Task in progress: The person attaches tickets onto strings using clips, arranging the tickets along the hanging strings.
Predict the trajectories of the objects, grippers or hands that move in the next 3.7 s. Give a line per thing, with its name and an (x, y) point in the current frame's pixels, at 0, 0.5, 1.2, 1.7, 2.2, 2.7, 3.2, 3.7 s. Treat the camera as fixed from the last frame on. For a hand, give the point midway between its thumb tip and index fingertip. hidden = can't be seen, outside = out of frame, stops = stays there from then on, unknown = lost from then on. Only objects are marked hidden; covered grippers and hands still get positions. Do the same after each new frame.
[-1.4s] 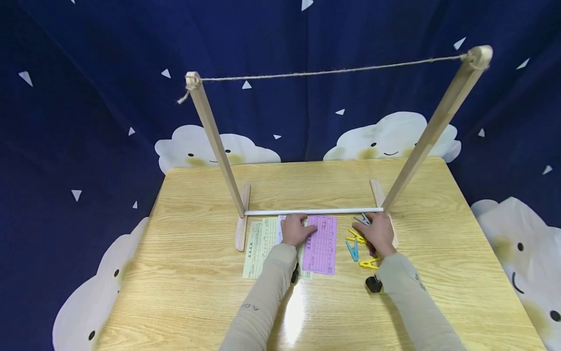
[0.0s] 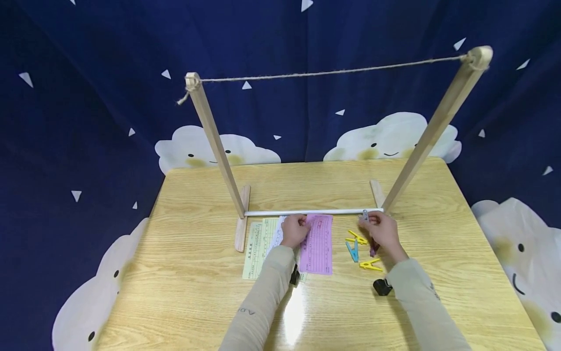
pink paper ticket: (316, 245) (315, 237) (300, 215) (286, 202) (273, 193) (260, 178) (247, 159) (240, 143)
grey clip: (366, 216) (364, 217) (355, 204) (346, 182) (330, 161) (316, 140) (298, 116) (270, 84)
left hand: (311, 224) (309, 217) (296, 205) (277, 193) (259, 182) (244, 166) (228, 147) (216, 126)
right hand: (365, 218) (366, 209) (358, 195) (348, 176) (334, 155) (319, 134) (300, 107) (271, 75)

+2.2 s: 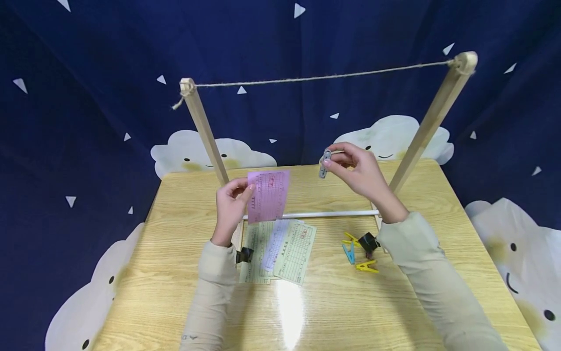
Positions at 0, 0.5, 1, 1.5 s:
pink paper ticket: (268, 196) (254, 181) (241, 162) (234, 147)
grey clip: (324, 164) (310, 143) (291, 119) (262, 89)
left hand: (255, 185) (239, 170) (223, 150) (211, 130)
right hand: (328, 157) (313, 137) (293, 111) (264, 80)

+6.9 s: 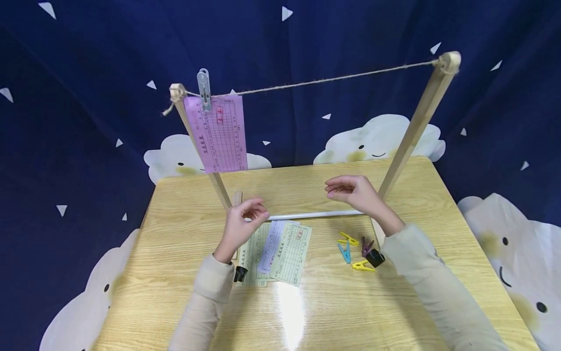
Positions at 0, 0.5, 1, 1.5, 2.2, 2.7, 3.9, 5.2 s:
yellow clip: (349, 240) (349, 240) (349, 240) (349, 240) (345, 236) (344, 234) (344, 228) (340, 219)
left hand: (269, 208) (275, 216) (280, 223) (283, 227) (289, 226) (291, 229) (285, 232) (286, 231)
right hand: (328, 190) (336, 205) (341, 222) (344, 234) (340, 237) (340, 234) (342, 226) (341, 213)

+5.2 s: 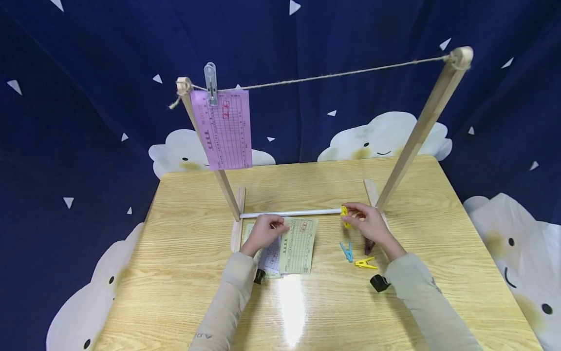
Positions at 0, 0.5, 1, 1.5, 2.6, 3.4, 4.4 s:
pale green paper ticket: (298, 246) (300, 240) (301, 235) (300, 231) (295, 202) (287, 180) (264, 141)
yellow clip: (345, 216) (343, 213) (343, 205) (345, 200) (338, 174) (333, 151) (308, 95)
left hand: (290, 228) (290, 224) (289, 220) (287, 217) (279, 191) (267, 161) (238, 116)
right hand: (345, 211) (344, 206) (346, 198) (346, 191) (340, 170) (334, 147) (311, 86)

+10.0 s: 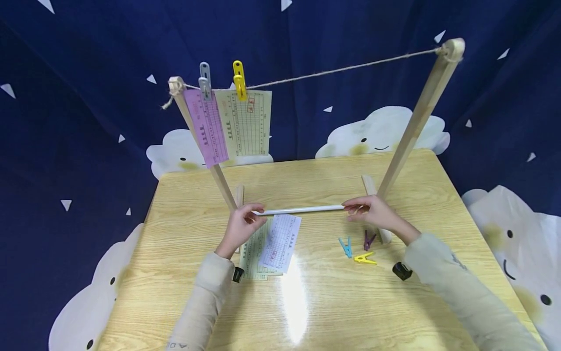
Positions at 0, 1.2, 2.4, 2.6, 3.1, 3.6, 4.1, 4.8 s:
purple clip: (368, 242) (368, 242) (364, 240) (364, 240) (363, 237) (362, 233) (363, 230) (364, 223)
left hand: (267, 213) (274, 221) (280, 225) (281, 226) (278, 220) (275, 220) (274, 218) (276, 212)
right hand: (347, 211) (372, 235) (370, 235) (371, 236) (369, 234) (368, 227) (368, 223) (368, 216)

